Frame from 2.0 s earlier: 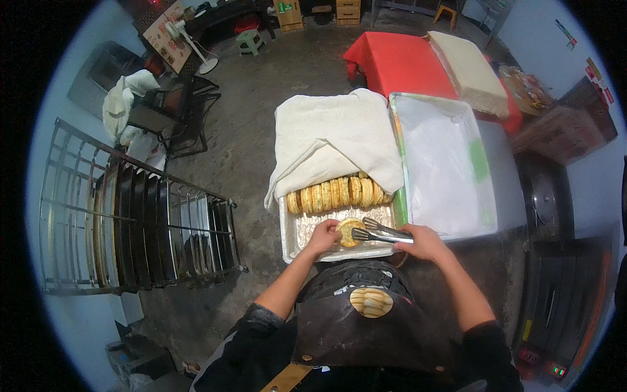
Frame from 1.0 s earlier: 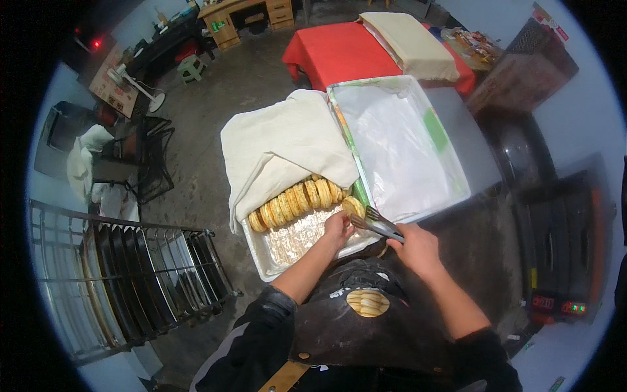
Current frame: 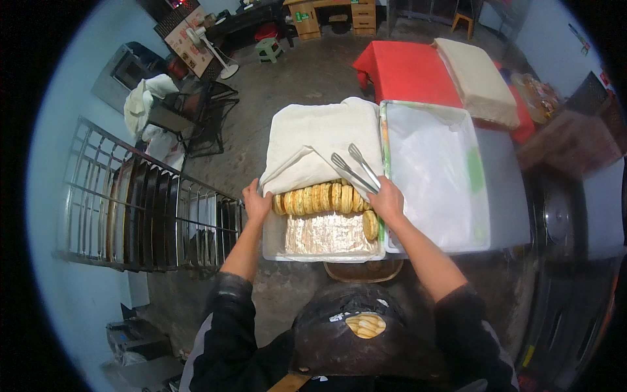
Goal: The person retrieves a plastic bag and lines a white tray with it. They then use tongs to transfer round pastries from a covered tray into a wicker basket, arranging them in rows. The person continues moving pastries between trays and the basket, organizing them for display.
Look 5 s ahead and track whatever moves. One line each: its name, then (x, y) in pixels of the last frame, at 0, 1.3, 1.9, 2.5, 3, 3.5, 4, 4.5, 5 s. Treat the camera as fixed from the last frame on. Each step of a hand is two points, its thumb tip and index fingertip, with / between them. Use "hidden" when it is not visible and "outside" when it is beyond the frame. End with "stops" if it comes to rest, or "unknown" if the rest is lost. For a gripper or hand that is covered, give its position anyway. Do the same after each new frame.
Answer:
metal tongs: (359, 170) (480, 226) (519, 225) (550, 228) (535, 211) (504, 198) (508, 221) (475, 260) (444, 288)
white tray lined with white plastic: (434, 176) (433, 180) (455, 196) (499, 186) (483, 179) (438, 175) (431, 183) (438, 193) (438, 193)
wicker basket: (363, 269) (363, 269) (363, 269) (363, 269) (363, 269) (363, 269) (363, 269) (365, 280) (366, 288)
left hand: (267, 192)/(255, 180) (319, 296)/(320, 297) (420, 267)/(419, 259) (448, 273)/(446, 268) (415, 294)/(416, 295) (383, 301)/(384, 301) (348, 297)/(350, 299) (327, 257)/(324, 252) (330, 270)/(326, 263)
right hand: (373, 192)/(379, 181) (475, 243)/(492, 240) (506, 247)/(507, 247) (537, 243)/(537, 248) (525, 236)/(531, 230) (494, 224)/(499, 220) (493, 238)/(494, 240) (414, 278)/(422, 275) (407, 272)/(414, 272)

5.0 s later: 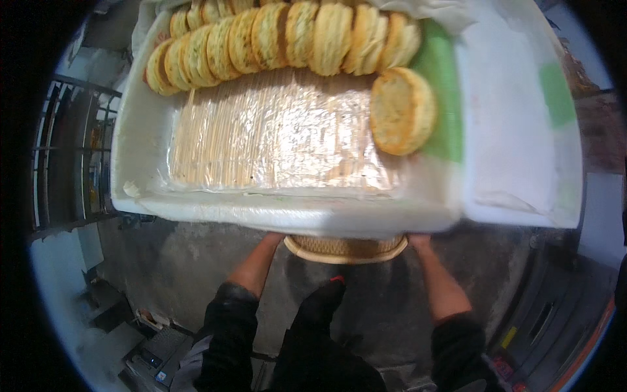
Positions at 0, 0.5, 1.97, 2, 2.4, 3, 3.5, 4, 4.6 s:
metal tongs: (465, 262) (418, 281) (581, 231) (581, 227) (589, 204) (570, 159) (558, 160) (558, 161) (559, 180)
wicker basket: (346, 247) (372, 249) (568, 190) (567, 186) (571, 176) (576, 180) (569, 186) stops
round golden pastry: hidden (414, 217) (592, 167) (591, 164) (597, 156) (587, 151) (569, 142) (567, 145) (561, 157)
round golden pastry: hidden (394, 221) (546, 161) (544, 157) (547, 145) (558, 150) (558, 150) (557, 151) hidden
round golden pastry: hidden (392, 197) (535, 133) (533, 130) (534, 118) (542, 121) stops
round golden pastry: hidden (410, 183) (542, 120) (540, 117) (540, 104) (549, 107) stops
browned round pastry with grill marks: hidden (389, 178) (534, 114) (532, 111) (532, 98) (539, 99) stops
round golden pastry: hidden hidden (528, 95) (526, 92) (523, 78) stops
round golden pastry: hidden (380, 235) (530, 179) (529, 177) (532, 165) (536, 165) (534, 169) stops
left hand: (289, 213)/(284, 202) (296, 281)/(296, 269) (536, 255)/(530, 242) (538, 251)/(532, 239) (545, 245)/(534, 226) (535, 256)/(524, 242) (514, 296)/(501, 283) (491, 302)/(483, 290) unknown
right hand: (407, 224)/(415, 226) (412, 303)/(416, 304) (575, 258)/(576, 260) (577, 252)/(578, 254) (588, 228)/(591, 230) (566, 171)/(563, 164) (562, 162)/(554, 162) (562, 158)/(556, 161) (562, 187)/(550, 198)

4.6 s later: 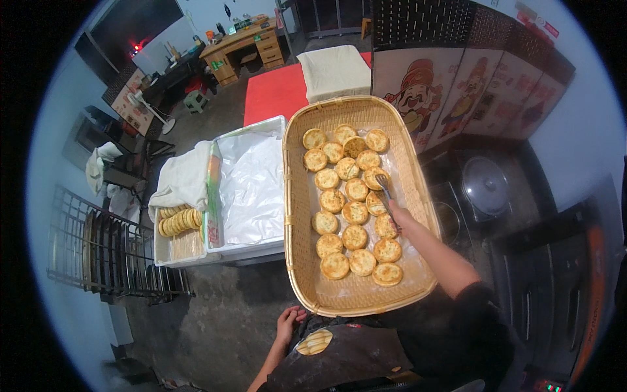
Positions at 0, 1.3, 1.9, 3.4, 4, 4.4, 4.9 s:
metal tongs: (387, 196) (380, 189) (386, 187) (200, 258) (229, 249) (260, 251) (385, 194)
round golden pastry: (375, 178) (371, 180) (371, 173) (184, 243) (199, 240) (195, 240) (191, 239)
round golden pastry: hidden (368, 186) (365, 175) (190, 241) (204, 239) (200, 239) (195, 239)
right hand: (391, 200)/(387, 216) (386, 199)/(394, 205) (390, 201)/(385, 210) (201, 266)/(215, 259) (223, 267)/(237, 268) (256, 278)/(259, 289) (385, 200)/(382, 217)

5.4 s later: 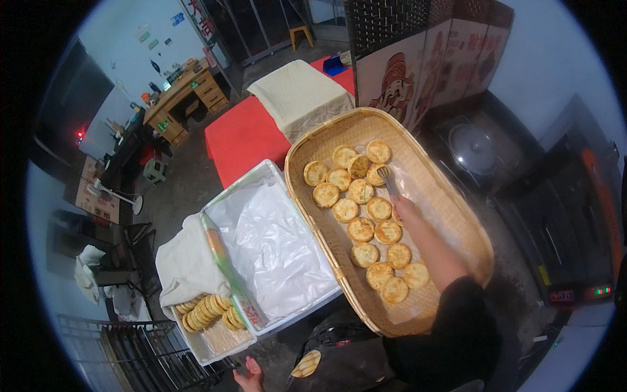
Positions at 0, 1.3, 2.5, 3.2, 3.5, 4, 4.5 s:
metal tongs: (390, 185) (405, 192) (393, 181) (258, 309) (227, 340) (263, 311) (402, 194)
round golden pastry: (377, 174) (385, 183) (377, 174) (224, 313) (203, 338) (228, 326) (221, 326)
round golden pastry: (378, 151) (384, 189) (376, 180) (225, 317) (204, 333) (233, 322) (225, 323)
left hand: (230, 367)/(244, 358) (249, 359)/(261, 354) (250, 361)/(260, 354) (207, 336)/(215, 319) (217, 328)/(224, 321) (233, 319)/(243, 317) (218, 321)/(234, 316)
right hand: (392, 195)/(389, 200) (415, 203)/(415, 207) (404, 193)/(407, 200) (278, 325)/(277, 308) (238, 348)/(237, 333) (277, 331)/(280, 311) (411, 213)/(411, 207)

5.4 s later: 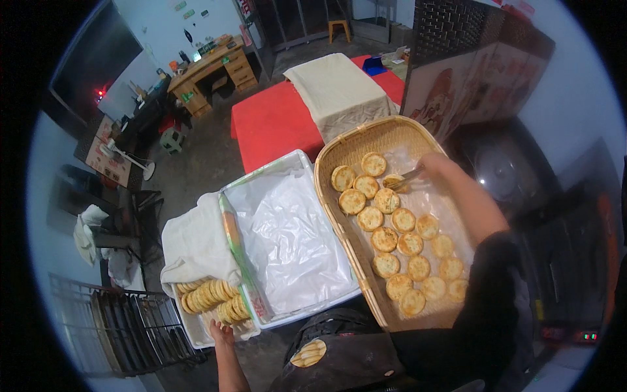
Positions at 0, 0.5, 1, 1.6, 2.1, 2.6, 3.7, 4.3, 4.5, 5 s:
metal tongs: (406, 177) (416, 182) (243, 286) (239, 327) (239, 315) (216, 309) (221, 314) (229, 302) (236, 304) (343, 243)
browned round pastry with grill marks: (395, 182) (398, 174) (227, 282) (231, 310) (232, 307) (231, 307) (234, 308) (237, 308) (238, 309) (226, 314)
left hand: (210, 318)/(221, 320) (214, 317)/(219, 321) (209, 309)/(208, 299) (220, 306)/(229, 304) (223, 311)/(225, 303) (223, 310)/(222, 304) (230, 311)/(227, 304) (230, 310)/(233, 302) (232, 307)/(239, 303) (221, 308)/(232, 306)
right hand: (423, 180)/(420, 170) (433, 205)/(431, 198) (266, 303)/(267, 293) (250, 335)/(255, 322) (253, 325)/(254, 315) (228, 316)/(225, 307) (237, 323)/(233, 314) (243, 314)/(239, 301) (250, 317)/(249, 304) (348, 272)/(360, 262)

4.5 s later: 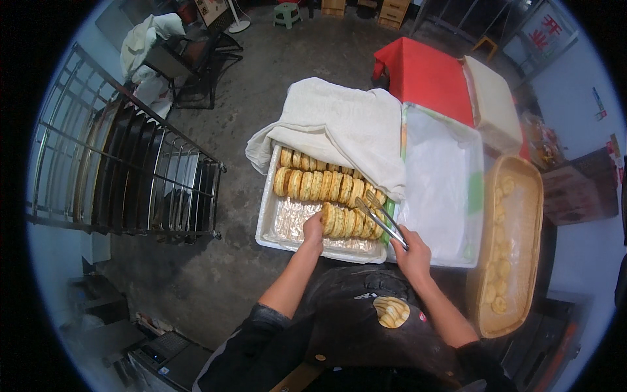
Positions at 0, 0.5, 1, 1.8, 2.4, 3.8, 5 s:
metal tongs: (382, 220) (499, 226) (509, 220) (515, 194) (364, 226) (505, 274) (504, 245)
browned round pastry with grill marks: (328, 219) (324, 218) (312, 213) (312, 213) hidden hidden hidden
round golden pastry: (511, 187) (511, 187) (511, 187) (510, 180) (340, 211) (299, 210) (293, 210)
round golden pastry: (564, 245) (564, 245) (564, 245) hidden hidden (520, 253) (527, 235)
left hand: (319, 212)/(327, 211) (320, 208)/(327, 211) (288, 208)/(285, 214) (303, 220)/(294, 212) (325, 211)/(324, 198) (296, 199)/(301, 197) (286, 209)/(284, 210)
right hand: (395, 241)/(402, 227) (494, 248)/(496, 246) (510, 233)/(507, 232) (515, 215)/(512, 210) (380, 247)/(380, 238) (507, 286)/(500, 296) (501, 253)/(498, 255)

